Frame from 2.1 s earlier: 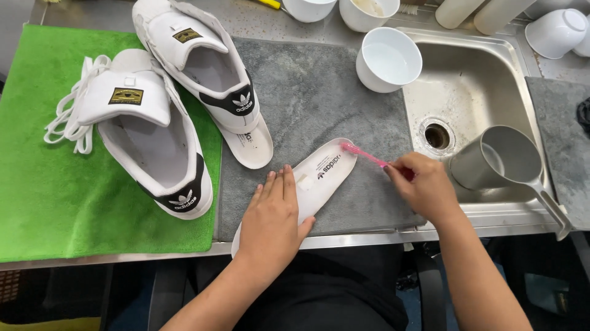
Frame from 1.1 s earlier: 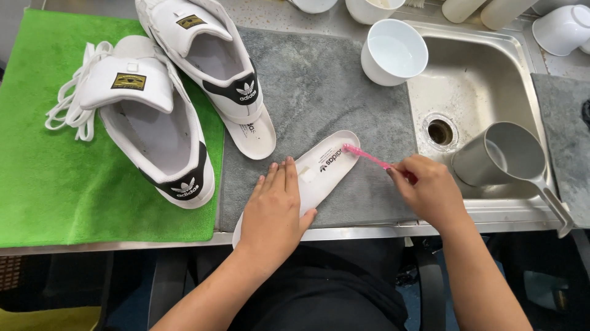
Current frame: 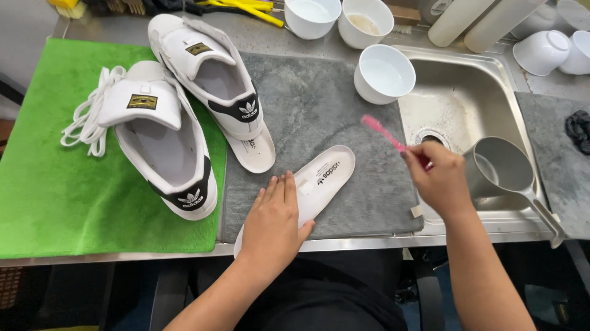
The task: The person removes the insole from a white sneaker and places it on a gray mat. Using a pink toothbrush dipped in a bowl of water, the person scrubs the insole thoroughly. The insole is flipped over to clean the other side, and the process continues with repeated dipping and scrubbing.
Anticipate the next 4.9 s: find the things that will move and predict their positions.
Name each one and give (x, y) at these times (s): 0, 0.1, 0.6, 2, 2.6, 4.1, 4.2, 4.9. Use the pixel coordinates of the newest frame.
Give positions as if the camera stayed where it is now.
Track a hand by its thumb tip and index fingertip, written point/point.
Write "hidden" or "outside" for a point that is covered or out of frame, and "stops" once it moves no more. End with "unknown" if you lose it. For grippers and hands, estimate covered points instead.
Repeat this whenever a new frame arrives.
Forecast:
pink toothbrush: (395, 143) (412, 106) (409, 84) (380, 168) (380, 155) (348, 176) (371, 153) (401, 84)
right hand: (406, 150)/(410, 153) (421, 124)/(422, 125) (425, 93)/(422, 106) (401, 171)/(402, 174) (397, 163)/(400, 166) (370, 180)/(372, 182) (384, 161)/(387, 161) (417, 92)/(414, 102)

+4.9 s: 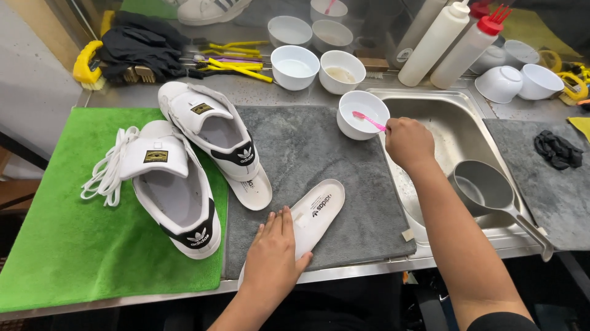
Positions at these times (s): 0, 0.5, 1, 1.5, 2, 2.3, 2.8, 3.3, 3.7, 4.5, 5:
pink toothbrush: (378, 125) (388, 128) (354, 199) (354, 195) (343, 202) (328, 214) (331, 212) (342, 201) (333, 216) (343, 201) (383, 158)
right hand: (392, 130)/(392, 139) (405, 147)/(397, 138) (363, 209)/(365, 212) (361, 209)/(365, 214) (352, 214)/(357, 220) (346, 218)/(350, 222) (344, 218)/(350, 222) (352, 211)/(356, 216) (352, 220)/(356, 225) (359, 206)/(364, 212) (395, 168)/(400, 174)

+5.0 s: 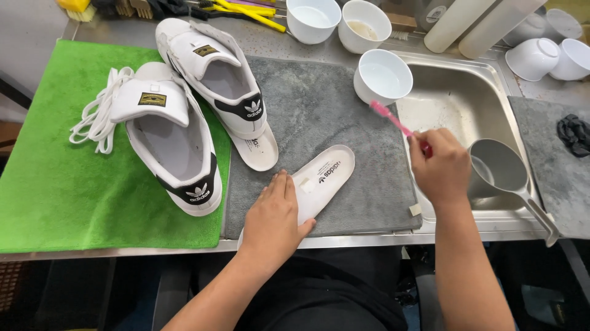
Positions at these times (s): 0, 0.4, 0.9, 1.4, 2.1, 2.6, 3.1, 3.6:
pink toothbrush: (400, 126) (404, 91) (410, 101) (374, 161) (358, 159) (363, 190) (359, 192) (389, 73)
left hand: (312, 223)/(286, 181) (313, 224)/(288, 176) (314, 223)/(289, 176) (312, 223)/(287, 180) (313, 221)/(288, 179) (312, 222)/(287, 180) (311, 223)/(286, 180) (315, 226)/(300, 171)
right hand: (412, 138)/(416, 145) (414, 97)/(418, 106) (431, 112)/(423, 102) (392, 165)/(393, 166) (366, 172)/(368, 176) (379, 197)/(382, 202) (379, 196)/(381, 200) (398, 86)/(396, 88)

